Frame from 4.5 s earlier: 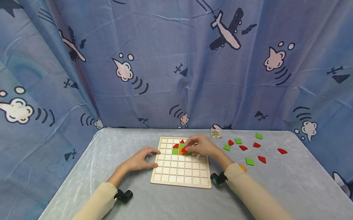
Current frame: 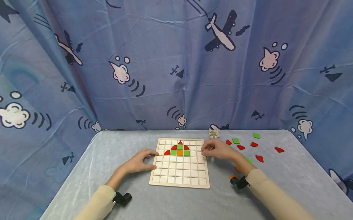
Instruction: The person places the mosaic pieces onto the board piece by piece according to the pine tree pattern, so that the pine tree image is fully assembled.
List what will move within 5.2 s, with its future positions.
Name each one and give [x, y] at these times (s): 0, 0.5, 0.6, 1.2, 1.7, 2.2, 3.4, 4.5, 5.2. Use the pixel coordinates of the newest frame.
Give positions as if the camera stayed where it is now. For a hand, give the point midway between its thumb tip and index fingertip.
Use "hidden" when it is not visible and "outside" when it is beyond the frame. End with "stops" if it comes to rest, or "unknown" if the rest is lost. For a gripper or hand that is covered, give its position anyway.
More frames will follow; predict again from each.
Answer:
red curved mosaic piece: [228, 142] [228, 142] [228, 142] [228, 142] [228, 141] [228, 142] [229, 145] [217, 149] [208, 150]
right hand: [208, 152] [227, 143] [229, 143] [232, 142] [232, 142] [232, 143] [233, 141] [223, 148] [215, 149]

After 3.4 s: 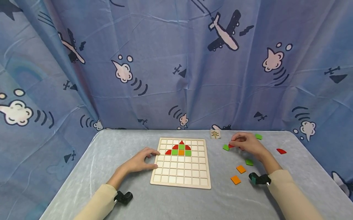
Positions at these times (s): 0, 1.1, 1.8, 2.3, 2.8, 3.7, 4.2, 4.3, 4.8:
red curved mosaic piece: [231, 145] [219, 149] [210, 151] [201, 150] [197, 150] [192, 148] [192, 149] [193, 150] [195, 153]
right hand: [235, 141] [225, 148] [216, 149] [208, 150] [203, 149] [198, 148] [196, 146] [197, 147] [199, 150]

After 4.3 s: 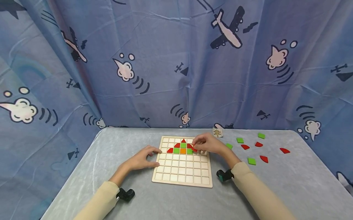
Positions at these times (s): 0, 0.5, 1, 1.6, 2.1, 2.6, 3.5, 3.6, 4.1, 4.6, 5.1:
right hand: [199, 146] [201, 149] [201, 150] [205, 146] [222, 147] [233, 149] [237, 148] [236, 147] [233, 147] stops

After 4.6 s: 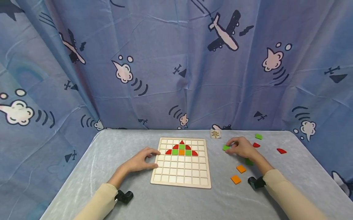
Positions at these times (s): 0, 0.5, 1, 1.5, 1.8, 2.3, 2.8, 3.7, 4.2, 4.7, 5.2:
green square mosaic piece: [226, 148] [225, 147] [227, 149] [222, 150] [217, 150] [202, 153] [190, 155] [182, 157] stops
right hand: [231, 149] [230, 148] [232, 150] [227, 150] [222, 149] [208, 151] [196, 153] [188, 156] [187, 157] [190, 156] [204, 154]

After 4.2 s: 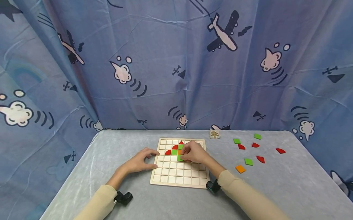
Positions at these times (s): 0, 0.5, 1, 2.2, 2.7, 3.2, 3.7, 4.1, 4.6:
right hand: [187, 157] [189, 156] [203, 154] [256, 153] [267, 156] [265, 158] [263, 160] [262, 159] [260, 156]

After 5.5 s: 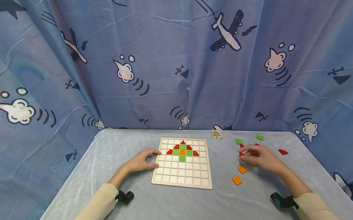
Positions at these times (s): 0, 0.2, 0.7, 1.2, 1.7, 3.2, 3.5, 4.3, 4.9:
red curved mosaic piece: [242, 155] [236, 156] [222, 156] [214, 155] [200, 156] [177, 156] [175, 157] stops
right hand: [245, 154] [240, 155] [227, 154] [218, 154] [205, 154] [184, 153] [183, 155] stops

